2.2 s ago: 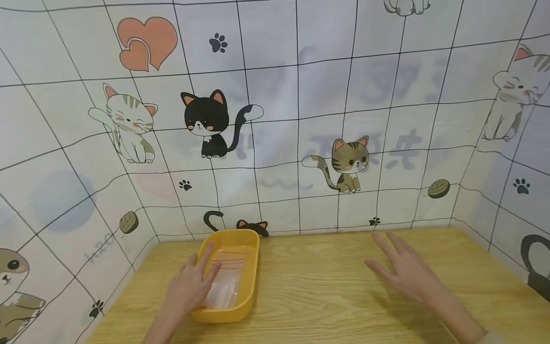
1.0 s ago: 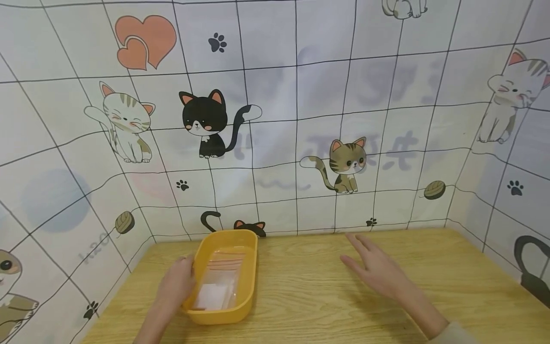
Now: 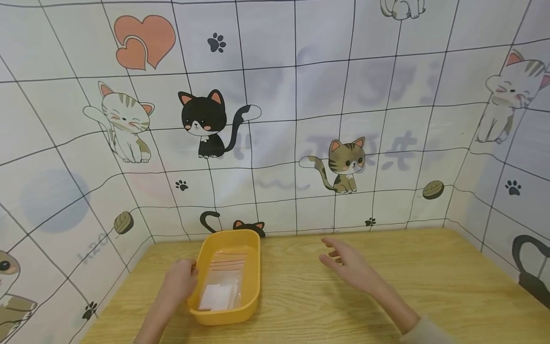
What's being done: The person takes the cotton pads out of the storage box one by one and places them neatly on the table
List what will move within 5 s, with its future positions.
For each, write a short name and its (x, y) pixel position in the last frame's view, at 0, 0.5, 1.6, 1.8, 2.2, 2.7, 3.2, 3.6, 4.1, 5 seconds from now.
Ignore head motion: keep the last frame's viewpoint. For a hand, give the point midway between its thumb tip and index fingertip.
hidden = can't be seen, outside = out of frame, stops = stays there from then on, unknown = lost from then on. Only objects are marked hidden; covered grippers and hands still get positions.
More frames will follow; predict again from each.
yellow plastic storage box: (226, 276) (232, 275) (242, 275) stops
left hand: (199, 273) (205, 272) (216, 271) stops
right hand: (324, 247) (310, 248) (278, 253) (272, 254) (262, 258) (254, 266) (251, 277) (255, 279) (250, 278) (243, 277)

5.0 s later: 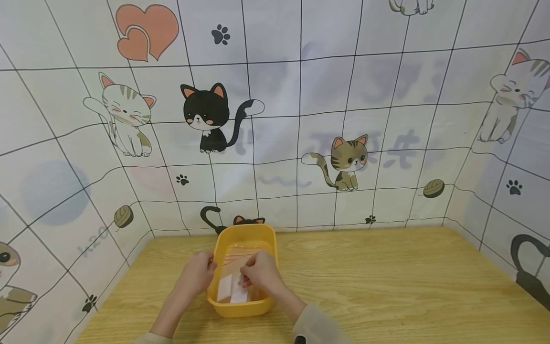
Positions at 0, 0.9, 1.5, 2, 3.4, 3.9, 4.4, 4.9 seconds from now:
cotton pad in clear zip bag: (232, 280) (232, 275) (237, 266) (247, 261) (278, 239) (288, 237) (294, 241) (297, 247)
right hand: (244, 273) (244, 264) (249, 254) (257, 250) (288, 229) (299, 227) (303, 232) (304, 237)

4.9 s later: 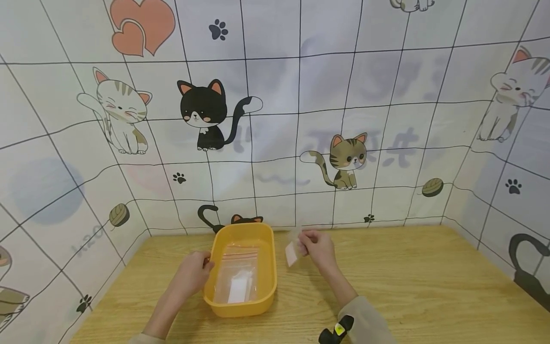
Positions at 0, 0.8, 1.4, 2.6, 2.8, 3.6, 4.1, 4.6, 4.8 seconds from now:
right hand: (303, 236) (307, 245) (310, 250) (312, 246) (313, 241) (300, 231) (287, 231) (274, 239) (270, 241)

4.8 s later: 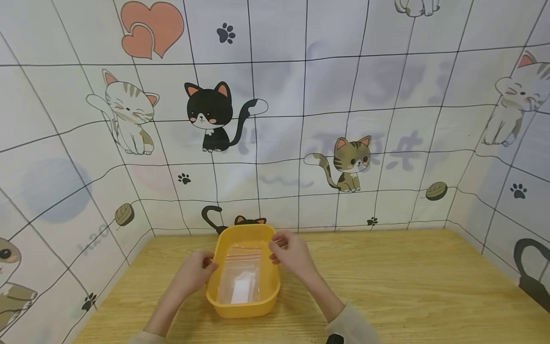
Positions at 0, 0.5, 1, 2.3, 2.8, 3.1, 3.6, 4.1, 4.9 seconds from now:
right hand: (274, 243) (265, 251) (261, 258) (255, 276) (255, 278) (256, 277) (255, 275) (247, 273) (245, 267)

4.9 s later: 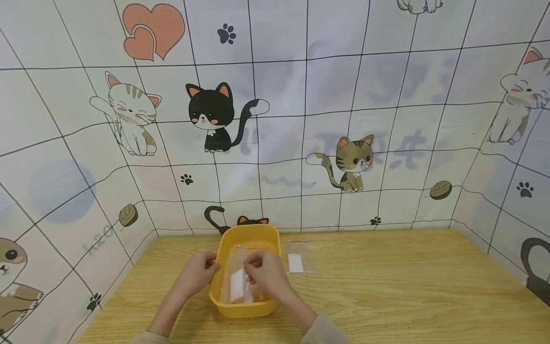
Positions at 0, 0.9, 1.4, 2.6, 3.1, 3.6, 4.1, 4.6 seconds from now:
cotton pad in clear zip bag: (239, 274) (244, 266) (250, 260) (278, 243) (291, 238) (302, 237) (312, 238) (320, 242)
right hand: (247, 267) (255, 256) (262, 252) (287, 232) (301, 227) (312, 225) (322, 227) (329, 230)

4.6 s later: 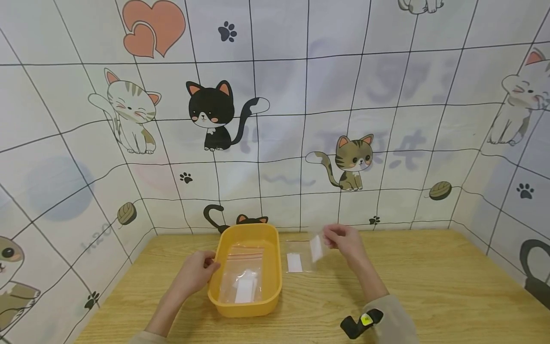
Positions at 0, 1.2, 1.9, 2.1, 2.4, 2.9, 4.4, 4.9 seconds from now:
cotton pad in clear zip bag: (319, 242) (328, 252) (329, 255) (329, 256) (329, 256) (327, 257) stops
right hand: (328, 230) (339, 243) (343, 248) (343, 250) (343, 251) (343, 252) (320, 234) (309, 233)

